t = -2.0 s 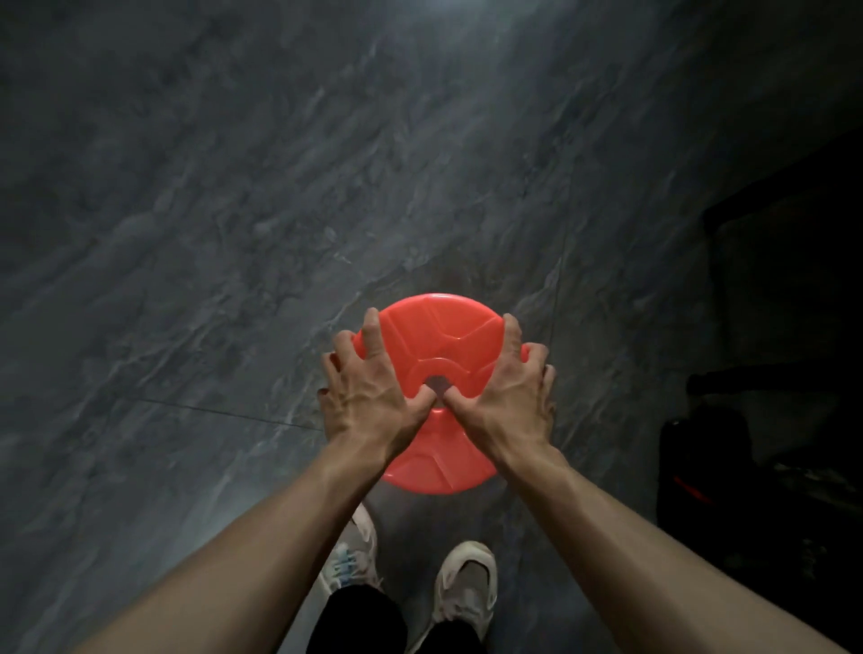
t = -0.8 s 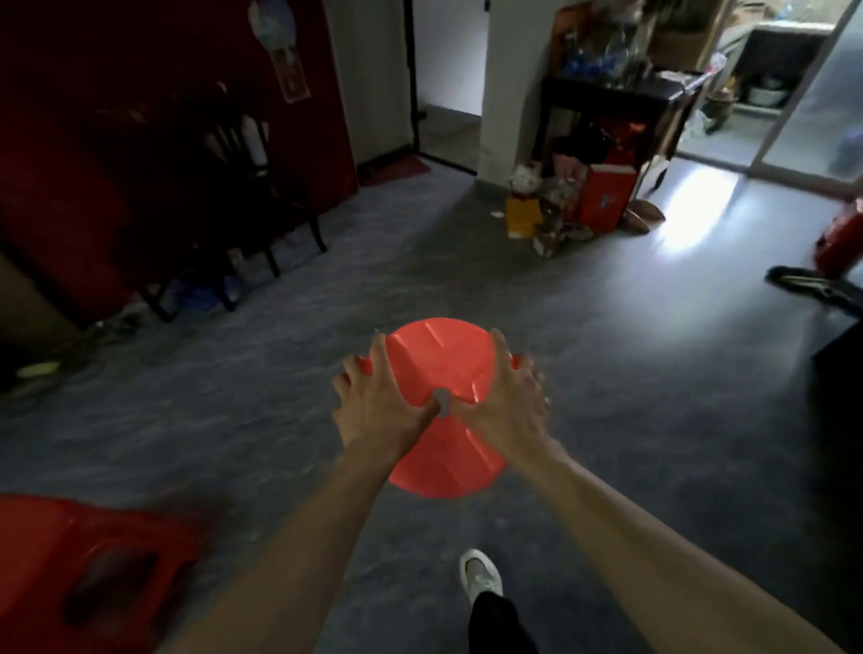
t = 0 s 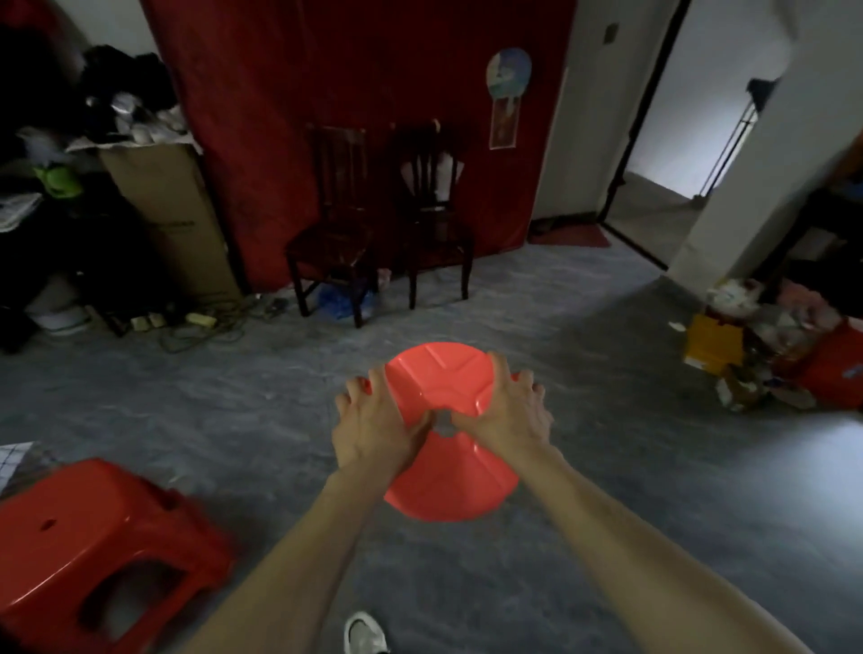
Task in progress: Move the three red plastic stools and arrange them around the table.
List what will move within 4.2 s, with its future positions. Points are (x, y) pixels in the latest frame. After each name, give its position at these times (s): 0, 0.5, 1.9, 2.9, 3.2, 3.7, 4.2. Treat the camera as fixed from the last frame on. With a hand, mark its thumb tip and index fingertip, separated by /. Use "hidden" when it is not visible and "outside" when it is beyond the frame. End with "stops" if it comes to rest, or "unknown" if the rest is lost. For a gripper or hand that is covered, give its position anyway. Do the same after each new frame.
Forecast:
small round pinkish-red plastic stool: (445, 429) (331, 320) (70, 220) outside outside outside outside
left hand: (436, 411)/(380, 371) (310, 296)/(270, 282) (49, 201)/(9, 215) outside outside outside outside
right hand: (439, 420)/(491, 357) (312, 295)/(353, 258) (46, 201)/(52, 176) outside outside outside outside

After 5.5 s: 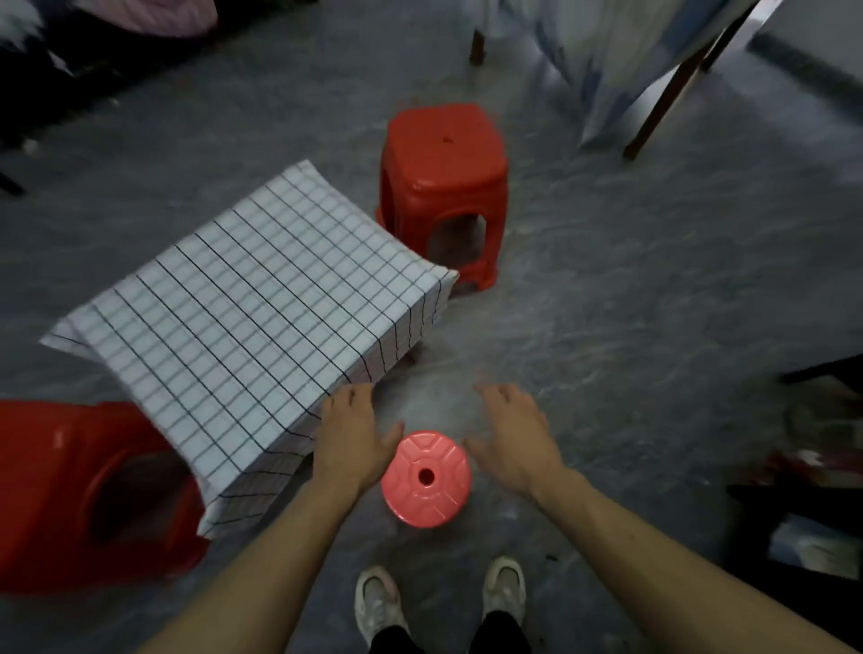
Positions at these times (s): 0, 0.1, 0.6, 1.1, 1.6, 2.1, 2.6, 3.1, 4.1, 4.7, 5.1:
small round pinkish-red plastic stool: (426, 479) (426, 479) (426, 479) (426, 479) (426, 479) (426, 479) (426, 479) (426, 479) (454, 494) (474, 508) (481, 507)
left hand: (400, 420)/(372, 391) (387, 398)/(353, 366) (254, 385)/(200, 330) (333, 344)/(274, 312) (437, 382)/(369, 380) (449, 516)/(394, 548) (548, 522)/(516, 552) (473, 477)/(445, 497) (494, 490)/(455, 500) (493, 510)/(465, 556) (479, 515)/(461, 554)
right hand: (463, 435)/(478, 380) (466, 433)/(485, 370) (435, 421)/(466, 296) (478, 312)/(483, 217) (534, 291)/(502, 223) (493, 378)/(440, 337) (530, 425)/(474, 405) (477, 467)/(431, 457) (489, 481)/(453, 483) (498, 493)/(452, 483) (493, 494)/(455, 487)

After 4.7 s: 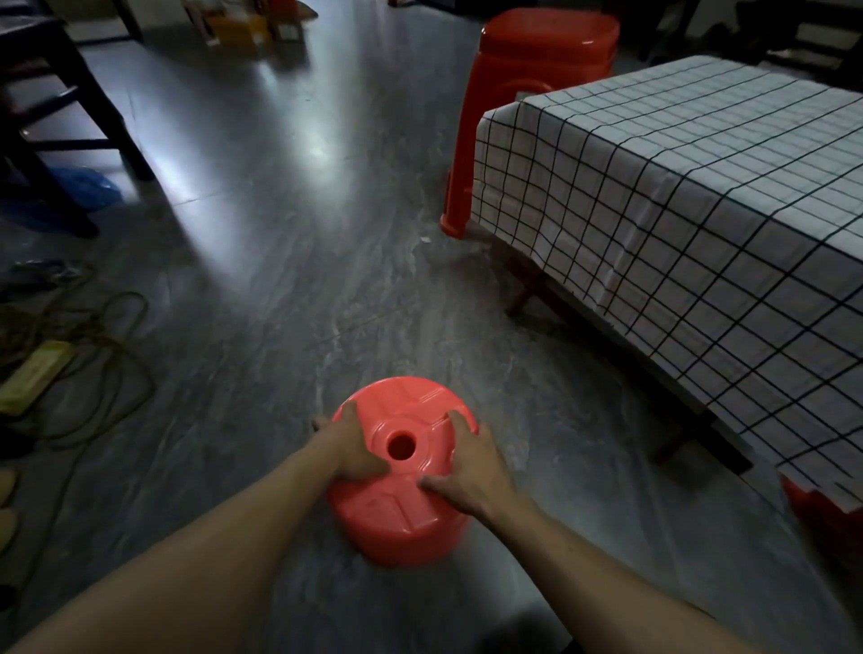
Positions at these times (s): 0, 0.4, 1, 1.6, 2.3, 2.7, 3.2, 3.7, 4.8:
square red plastic stool: (828, 523) (828, 523) (828, 523) (828, 523) (828, 523) (828, 523) (828, 523) outside outside
left hand: (391, 465)/(350, 394) (394, 424)/(356, 377) outside unknown
right hand: (415, 484)/(456, 409) (420, 451)/(451, 391) unknown

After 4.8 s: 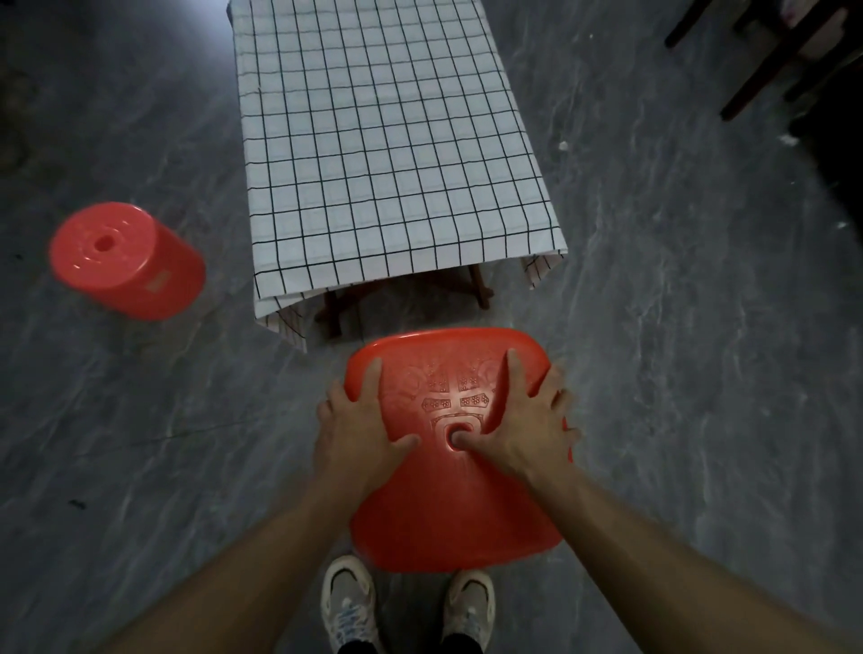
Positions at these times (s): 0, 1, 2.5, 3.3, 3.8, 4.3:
square red plastic stool: (456, 448) (473, 502) (405, 442) (405, 442) hidden hidden
left hand: (421, 434)/(372, 352) (447, 512)/(377, 424) unknown
right hand: (449, 437)/(520, 347) (468, 506)/(530, 398) unknown

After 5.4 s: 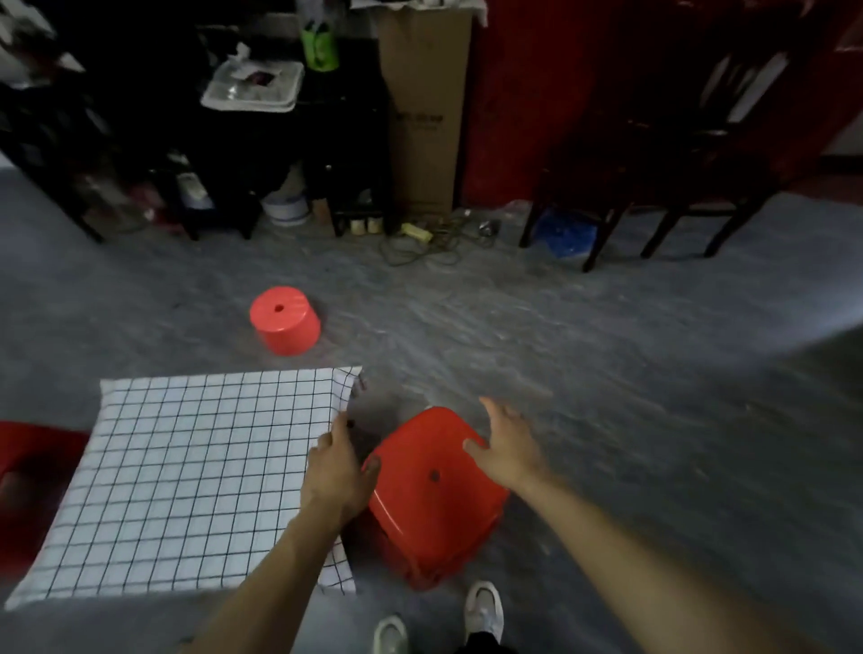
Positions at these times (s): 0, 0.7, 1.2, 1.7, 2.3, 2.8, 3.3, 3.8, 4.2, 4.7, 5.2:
square red plastic stool: (434, 488) (434, 488) (436, 484) (437, 471) (436, 455) (437, 456) (436, 456) (433, 455) (432, 453) (463, 450) (471, 449)
left hand: (379, 460)/(343, 419) (412, 499)/(395, 470) (423, 500)/(388, 468) (423, 478)/(394, 446) (417, 463)/(395, 421) (404, 466)/(375, 441) (433, 477)/(385, 476) (457, 468)/(409, 485) (458, 467)/(410, 484) (490, 462)/(441, 480) (492, 458)/(451, 481)
right hand: (464, 439)/(485, 396) (446, 483)/(453, 442) (434, 483)/(443, 429) (436, 462)/(454, 420) (439, 458)/(462, 416) (415, 436)/(414, 398) (431, 451)/(402, 417) (435, 451)/(406, 422) (433, 451)/(401, 419) (470, 443)/(436, 415) (489, 438)/(444, 415)

